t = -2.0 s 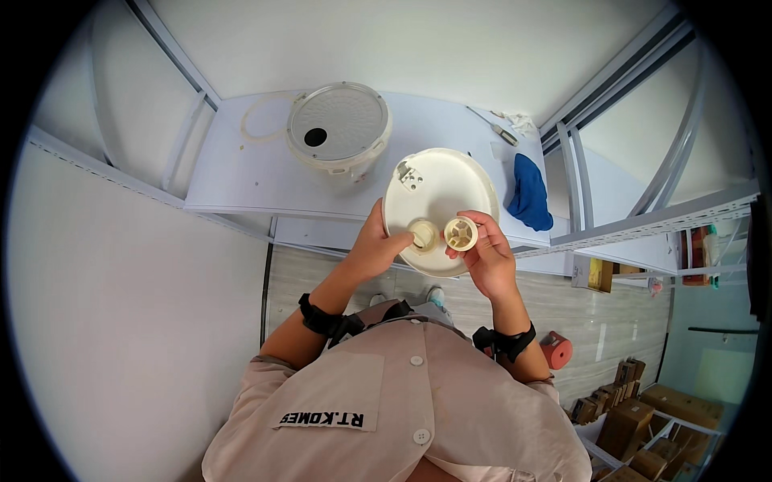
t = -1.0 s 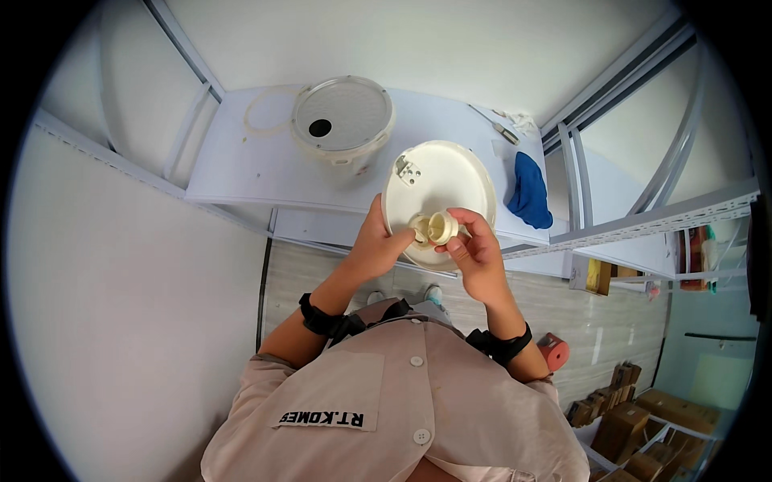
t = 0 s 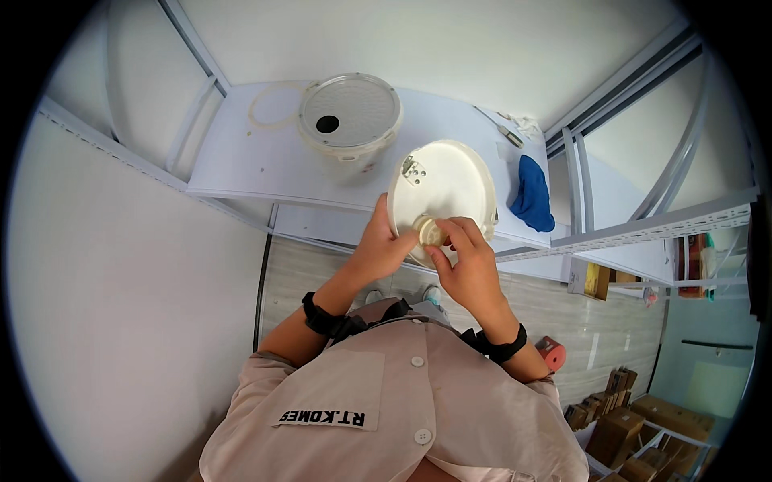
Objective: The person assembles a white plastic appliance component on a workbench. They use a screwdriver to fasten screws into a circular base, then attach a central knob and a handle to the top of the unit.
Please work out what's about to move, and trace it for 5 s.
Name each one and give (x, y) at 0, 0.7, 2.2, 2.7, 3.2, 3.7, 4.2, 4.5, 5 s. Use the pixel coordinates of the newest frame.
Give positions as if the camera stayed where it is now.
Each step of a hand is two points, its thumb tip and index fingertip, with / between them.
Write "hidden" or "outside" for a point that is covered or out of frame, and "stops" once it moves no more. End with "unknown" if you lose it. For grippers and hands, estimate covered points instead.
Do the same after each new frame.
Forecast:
white round cooker lid with handle: (442, 201) (441, 202) (443, 200) (444, 201) (442, 201) (439, 203) (447, 212) (448, 238) (467, 209)
small cream plastic valve cap: (431, 233) (449, 226) (434, 229) (430, 230) (429, 227) (427, 229) hidden hidden hidden
left hand: (412, 231)/(406, 193) (414, 230)/(407, 193) (419, 226)/(411, 194) (418, 232)/(412, 192) (415, 229)/(408, 194) (408, 230)/(405, 191) (401, 240)/(405, 211) (406, 242)/(418, 237) (408, 228)/(399, 179)
right hand: (431, 249)/(439, 223) (454, 235)/(453, 212) (437, 247)/(443, 219) (436, 248)/(435, 221) (429, 244)/(436, 220) (426, 242)/(437, 218) (521, 209)/(498, 194) (518, 221)/(492, 204) (510, 243)/(533, 198)

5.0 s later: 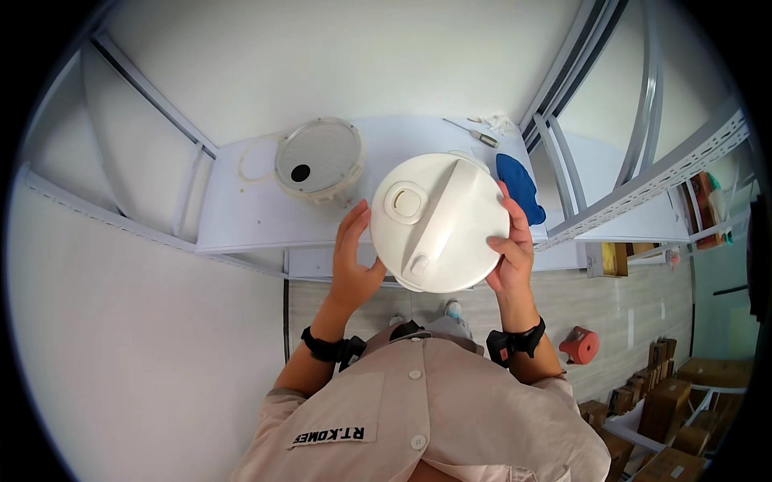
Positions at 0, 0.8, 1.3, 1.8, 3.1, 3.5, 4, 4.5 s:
white round cooker lid with handle: (439, 222) (445, 221) (446, 193) (484, 216) (373, 161) (361, 161) (352, 165) (329, 172)
left hand: (391, 252)/(370, 209) (398, 238)/(382, 212) (427, 224)/(400, 205) (467, 247)/(442, 216) (326, 189)/(310, 152) (305, 185)/(300, 137) (295, 164)/(304, 146) (280, 180)/(291, 159)
right hand: (490, 245)/(502, 195) (500, 220)/(491, 163) (492, 194)/(489, 165) (507, 197)/(506, 158) (440, 153)/(426, 146) (423, 166)/(404, 163) (411, 170)/(410, 166) (383, 150)/(388, 131)

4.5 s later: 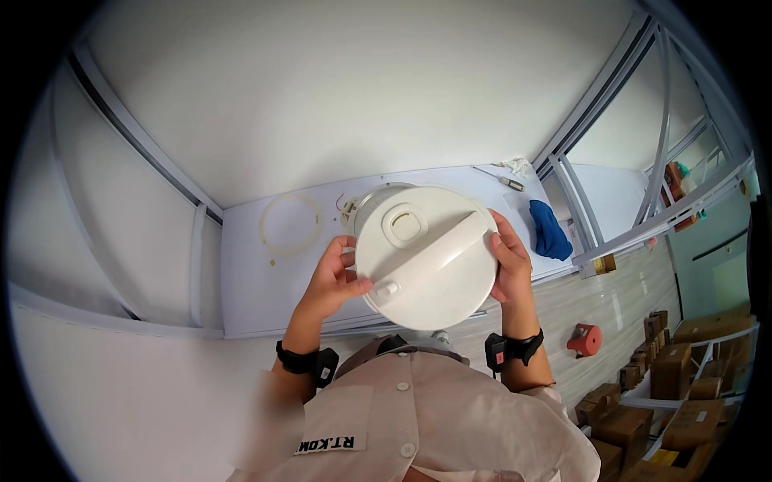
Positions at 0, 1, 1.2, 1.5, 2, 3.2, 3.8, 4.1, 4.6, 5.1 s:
white round cooker lid with handle: (426, 257) (424, 231) (421, 236) (409, 232) (401, 228) (397, 228) (401, 234) (404, 240) stops
left hand: (363, 267)/(362, 238) (370, 252)/(361, 236) (376, 262)/(359, 237) (373, 264)/(348, 233) (372, 262)/(346, 232) (343, 223)/(333, 203) (340, 218)/(342, 210) (342, 224)/(345, 223) stops
right hand: (490, 235)/(480, 209) (470, 242)/(473, 213) (461, 241)/(472, 214) (445, 231)/(459, 202) (439, 222)/(442, 200) (443, 219)/(447, 203) (432, 246)/(440, 216) stops

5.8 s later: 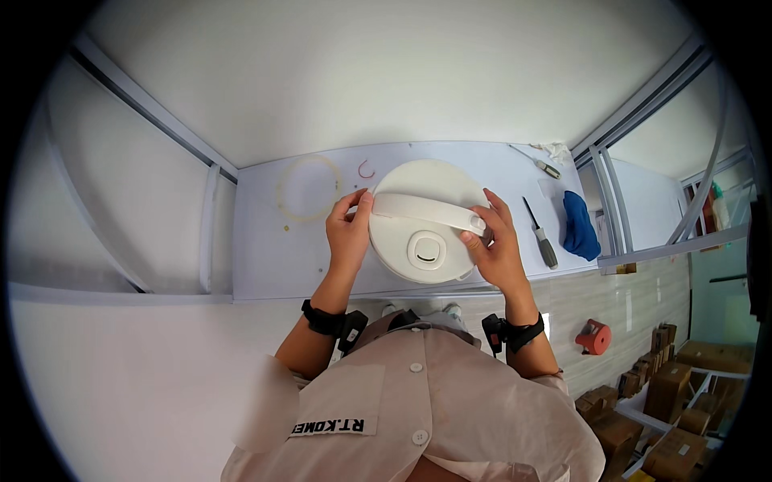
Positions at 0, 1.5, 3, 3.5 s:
left hand: (368, 195)/(366, 192) (372, 197)/(371, 196) (365, 201)/(362, 194) (406, 228)/(409, 222)
right hand: (462, 234)/(470, 208) (462, 230)/(472, 206) (461, 231)/(472, 207) (581, 304)/(624, 258)

